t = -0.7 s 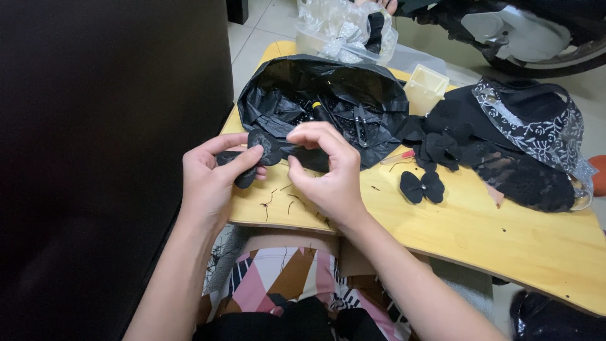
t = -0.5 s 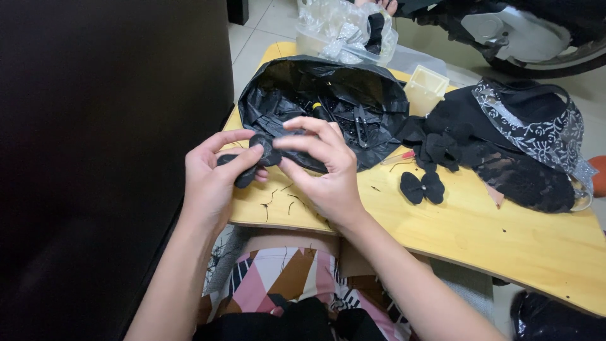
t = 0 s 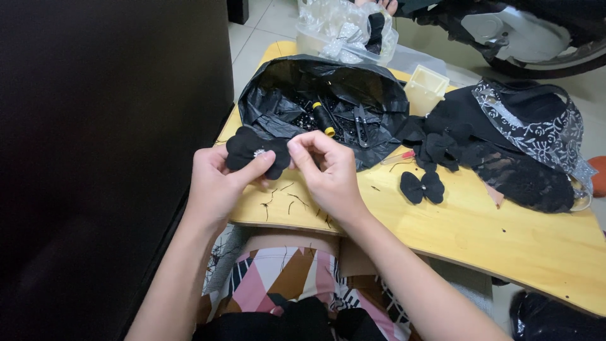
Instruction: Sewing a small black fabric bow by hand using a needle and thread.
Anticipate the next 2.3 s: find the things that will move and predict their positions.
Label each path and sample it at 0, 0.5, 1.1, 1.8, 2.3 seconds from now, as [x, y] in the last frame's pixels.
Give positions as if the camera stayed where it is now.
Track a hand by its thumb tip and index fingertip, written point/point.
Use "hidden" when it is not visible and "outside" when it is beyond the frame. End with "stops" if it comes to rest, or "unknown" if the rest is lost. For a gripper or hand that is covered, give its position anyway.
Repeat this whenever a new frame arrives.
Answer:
black fabric bow with silver center: [258, 153] [256, 154] [258, 158] [266, 165] [269, 167]
sewing needle with black thread: [288, 144] [292, 147] [305, 140] [294, 144] [280, 160]
left hand: [273, 157]/[267, 158] [269, 156]/[264, 162] [272, 160]/[267, 166] [278, 175]/[270, 172] [284, 178]/[271, 179]
right hand: [293, 146]/[285, 153] [283, 153]/[288, 134] [307, 140]/[303, 164] [299, 141]/[295, 154] [283, 155]/[281, 160]

